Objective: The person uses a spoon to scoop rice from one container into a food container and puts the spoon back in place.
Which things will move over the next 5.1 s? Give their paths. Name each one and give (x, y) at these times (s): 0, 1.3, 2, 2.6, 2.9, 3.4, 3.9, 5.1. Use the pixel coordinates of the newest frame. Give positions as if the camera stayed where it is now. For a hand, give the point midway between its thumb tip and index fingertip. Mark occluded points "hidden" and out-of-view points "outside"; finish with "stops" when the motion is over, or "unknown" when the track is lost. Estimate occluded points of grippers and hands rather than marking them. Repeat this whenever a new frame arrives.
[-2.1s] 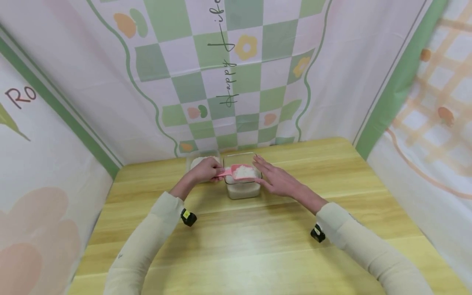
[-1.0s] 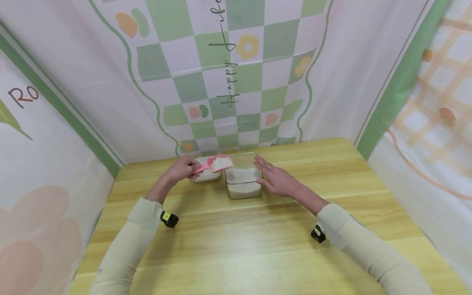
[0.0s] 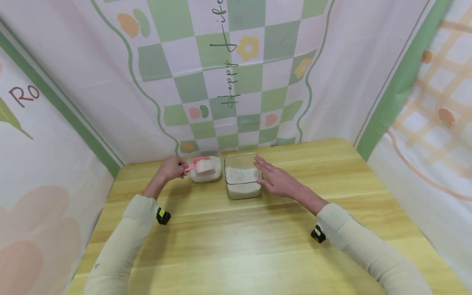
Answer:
pink plastic scoop: (198, 166) (195, 159) (200, 156) (218, 153) (226, 157) (237, 163) hidden (241, 176)
left hand: (197, 170) (194, 166) (198, 162) (217, 159) (222, 161) (241, 164) (249, 172) (244, 173)

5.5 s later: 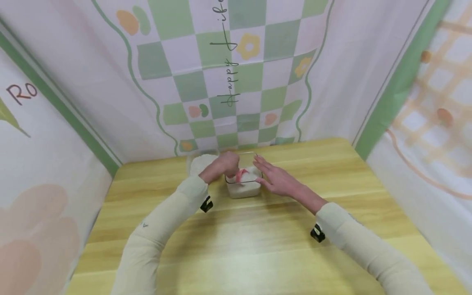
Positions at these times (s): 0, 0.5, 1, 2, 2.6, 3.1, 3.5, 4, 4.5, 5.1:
pink plastic scoop: (241, 175) (241, 174) (240, 173) (229, 166) (212, 161) (199, 161) (193, 162) (193, 159) (193, 158) (189, 158)
left hand: (243, 171) (241, 172) (237, 172) (224, 170) (208, 167) (197, 166) (192, 166) (193, 164) (194, 163) (189, 165)

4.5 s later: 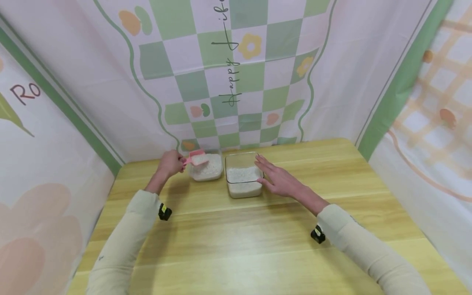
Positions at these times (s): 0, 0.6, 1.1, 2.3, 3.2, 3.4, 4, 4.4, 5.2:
pink plastic scoop: (194, 158) (190, 158) (188, 157) (210, 152) (236, 157) (240, 160) (247, 170) (245, 174) (246, 174)
left hand: (195, 163) (191, 165) (187, 165) (211, 160) (232, 161) (239, 161) (252, 165) (251, 167) (249, 172)

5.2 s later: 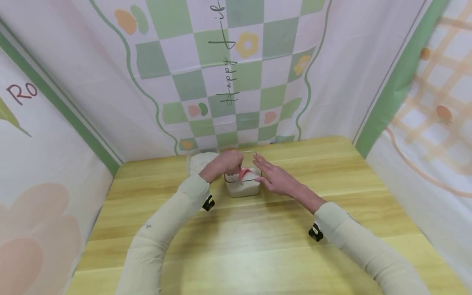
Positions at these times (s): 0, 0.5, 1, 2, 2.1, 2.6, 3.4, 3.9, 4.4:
pink plastic scoop: (244, 173) (242, 173) (241, 173) (232, 166) (231, 166) (218, 161) (194, 162) (186, 163) (183, 163)
left hand: (247, 171) (243, 171) (239, 170) (228, 170) (226, 171) (214, 170) (194, 169) (186, 170) (183, 170)

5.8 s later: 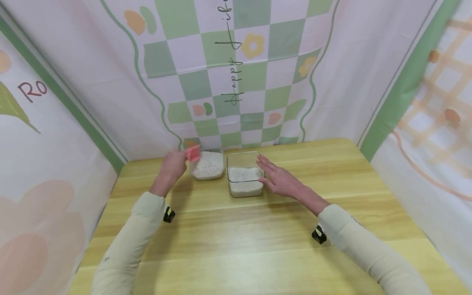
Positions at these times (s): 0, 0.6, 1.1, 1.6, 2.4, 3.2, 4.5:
pink plastic scoop: (192, 153) (199, 152) (213, 150) (236, 157) (249, 170) (248, 175) (244, 171)
left hand: (191, 163) (197, 160) (210, 156) (232, 161) (254, 166) (251, 171) (240, 171)

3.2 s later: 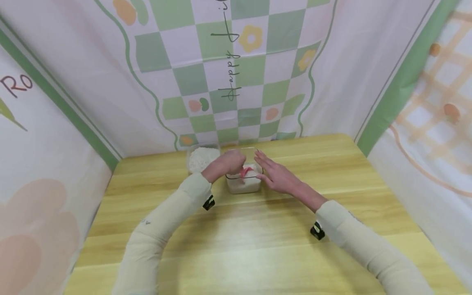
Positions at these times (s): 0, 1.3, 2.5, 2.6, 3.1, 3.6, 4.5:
pink plastic scoop: (246, 172) (241, 169) (221, 160) (218, 160) (203, 158) (196, 157) (195, 152)
left hand: (249, 169) (238, 168) (215, 165) (212, 165) (200, 164) (194, 162) (195, 157)

